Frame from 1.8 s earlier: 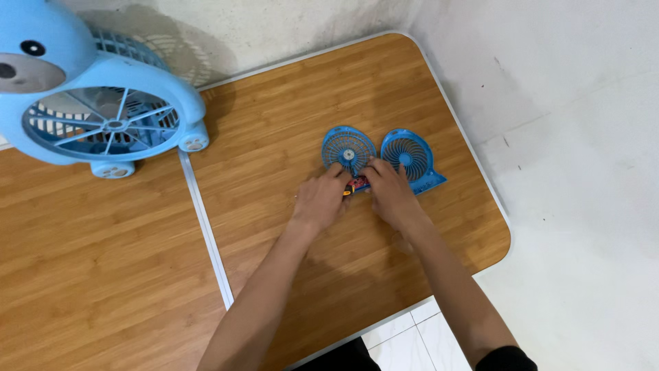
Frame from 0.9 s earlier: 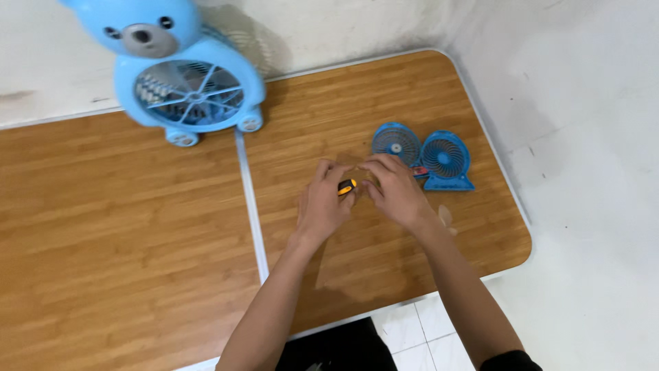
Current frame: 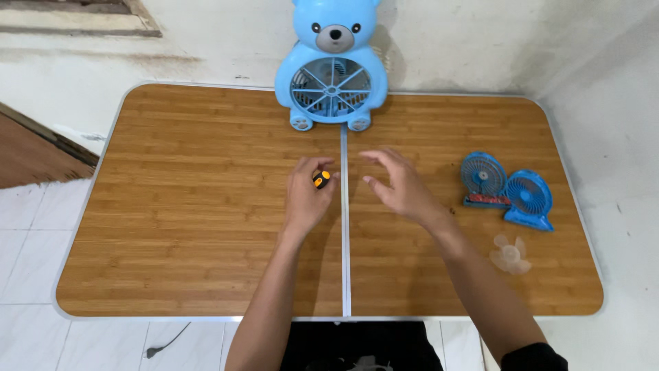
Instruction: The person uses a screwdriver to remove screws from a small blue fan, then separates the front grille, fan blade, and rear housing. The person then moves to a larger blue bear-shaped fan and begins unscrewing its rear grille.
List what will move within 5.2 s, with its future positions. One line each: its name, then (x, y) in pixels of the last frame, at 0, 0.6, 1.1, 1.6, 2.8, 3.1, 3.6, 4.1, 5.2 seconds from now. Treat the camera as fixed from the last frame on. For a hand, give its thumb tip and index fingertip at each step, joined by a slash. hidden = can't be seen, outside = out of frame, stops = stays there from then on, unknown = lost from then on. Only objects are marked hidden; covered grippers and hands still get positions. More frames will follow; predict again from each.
black and orange screwdriver: (320, 180) (301, 108) (295, 99) (290, 135) (291, 209) (293, 207) (289, 200) (275, 207) (335, 203)
blue bear-shaped fan: (332, 68) (346, 75) (352, 86) (349, 107) (344, 153) (353, 157) (366, 153) (352, 163) (355, 165)
left hand: (337, 175)/(330, 160) (312, 104)/(285, 72) (299, 100)/(292, 72) (296, 129)/(290, 109) (311, 195)/(302, 177) (311, 195)/(305, 177) (304, 188)/(306, 195) (286, 197)/(289, 212) (341, 202)/(331, 196)
right hand: (366, 180)/(364, 154) (379, 101)/(398, 65) (391, 104)/(396, 74) (389, 128)/(392, 104) (377, 162)/(386, 157) (382, 169)/(394, 165) (385, 178)/(403, 173) (376, 196)/(387, 185) (375, 193)/(399, 152)

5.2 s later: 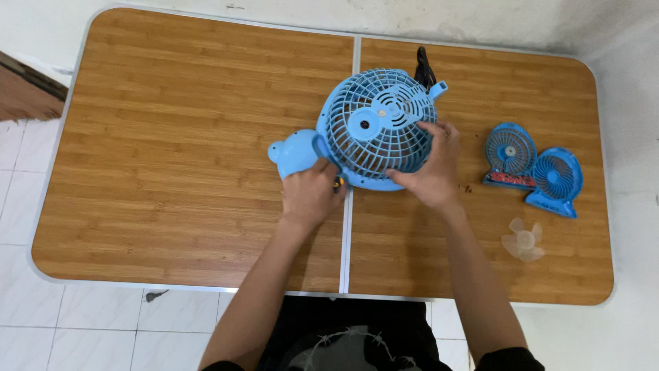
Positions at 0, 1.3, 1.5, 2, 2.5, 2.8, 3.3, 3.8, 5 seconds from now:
black and orange screwdriver: (338, 183) (331, 199) (325, 181) (303, 167) (333, 192) (325, 169) (331, 146) (309, 160) (334, 169)
blue bear-shaped fan: (366, 132) (368, 157) (366, 147) (364, 135) (363, 133) (372, 125) (398, 137) (392, 137) (391, 134)
left hand: (345, 182)/(332, 174) (342, 196)/(329, 168) (333, 179)/(326, 147) (317, 162)/(314, 145) (368, 192)/(320, 157) (355, 181)/(323, 138) (347, 168)/(346, 118) (313, 153)/(318, 138) (337, 179)/(342, 156)
right hand: (388, 172)/(424, 123) (443, 132)/(442, 119) (436, 138)/(435, 126) (425, 157)/(433, 141) (410, 133)/(417, 111) (416, 135)/(429, 116) (426, 163)/(448, 154) (418, 141)/(442, 117) (353, 143)/(351, 136)

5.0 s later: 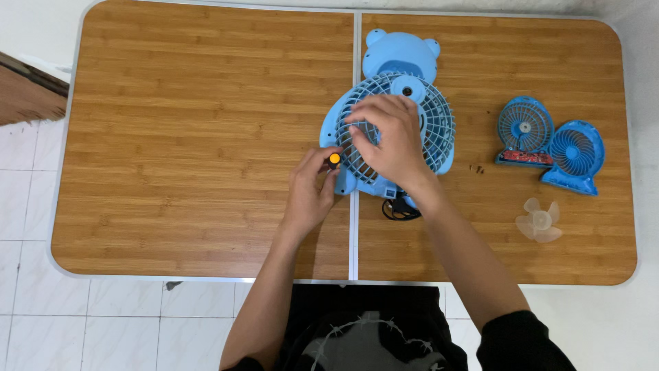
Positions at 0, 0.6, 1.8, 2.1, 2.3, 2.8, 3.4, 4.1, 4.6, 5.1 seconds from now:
left hand: (336, 172)/(341, 148) (340, 176)/(339, 158) (339, 170)/(330, 158) (342, 169)/(331, 158) (340, 168)/(329, 156) (335, 172)/(331, 159) (338, 173)/(340, 155) (347, 172)/(337, 153) (341, 176)/(341, 155) (345, 166)/(327, 161)
right hand: (351, 133)/(349, 125) (330, 178)/(341, 161) (333, 172)/(344, 155) (330, 172)/(340, 157) (329, 172)/(342, 157) (336, 169)/(336, 158) (338, 170)/(339, 159) (336, 172)/(338, 161) (342, 168)/(340, 163) (338, 171)/(346, 159)

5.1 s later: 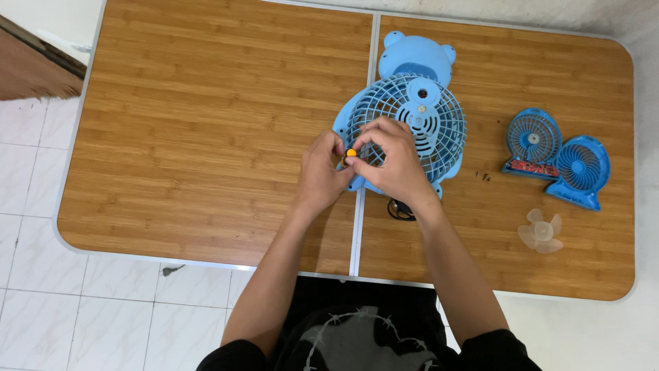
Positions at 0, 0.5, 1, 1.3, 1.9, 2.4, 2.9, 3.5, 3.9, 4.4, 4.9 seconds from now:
left hand: (356, 159)/(338, 153) (349, 165)/(354, 147) (352, 162)/(341, 146) (347, 164)/(350, 140) (353, 161)/(345, 142) (349, 167)/(353, 145) (351, 167)/(352, 140) (351, 168)/(344, 153) (347, 168)/(354, 145) stops
right hand: (349, 162)/(357, 151) (355, 160)/(345, 149) (348, 162)/(353, 151) (353, 161)/(351, 149) (347, 159)/(351, 148) (356, 161)/(346, 147) (348, 163)/(352, 152) (345, 168)/(357, 152) (358, 162)/(348, 148) (348, 165)/(353, 151) (361, 160)/(350, 139)

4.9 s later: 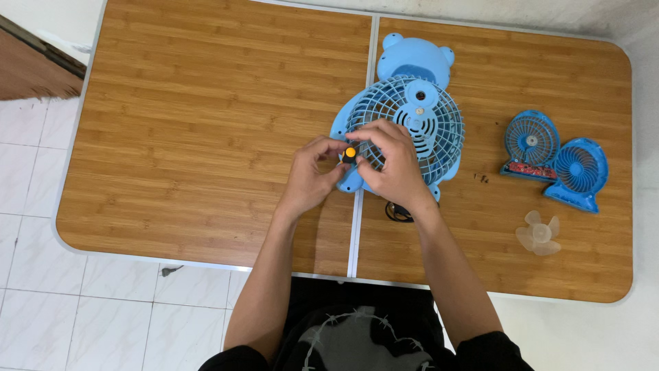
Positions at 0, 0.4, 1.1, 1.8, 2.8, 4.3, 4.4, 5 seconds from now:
black and orange screwdriver: (349, 155) (346, 151) (317, 134) (270, 154) (238, 162) (464, 150) (481, 161) (478, 177)
small dark screw: hidden hidden (348, 149) (342, 150) (260, 161) (270, 152) stops
left hand: (348, 166)/(349, 147) (347, 163)/(346, 144) (314, 141)/(307, 121) (274, 152)/(269, 141) (242, 165)/(232, 152) (469, 167)/(477, 139) (482, 176)/(497, 153) (481, 187)/(494, 177)
right hand: (360, 161)/(349, 140) (368, 160)/(354, 143) (346, 162)/(352, 142) (339, 153)/(339, 147) (259, 161)/(260, 151) (455, 168)/(459, 146) (465, 177)/(470, 163) (462, 188)/(465, 179)

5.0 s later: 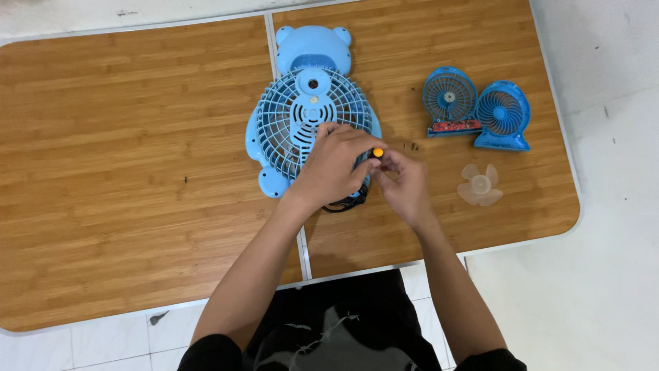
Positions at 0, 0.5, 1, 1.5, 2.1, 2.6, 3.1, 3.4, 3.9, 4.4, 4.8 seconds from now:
black and orange screwdriver: (376, 155) (374, 166) (373, 168) (372, 166) (370, 166) (375, 163) (371, 164) (376, 162) (374, 163) (372, 170) (370, 165)
left hand: (374, 165)/(382, 152) (369, 168)/(386, 162) (356, 165)/(384, 166) (363, 171)/(374, 165) (376, 175)/(361, 163) (364, 163)/(382, 158) (382, 173)/(362, 162) (373, 165)/(381, 156) (379, 173)/(368, 162) (365, 167)/(389, 158) (378, 172)/(374, 163)

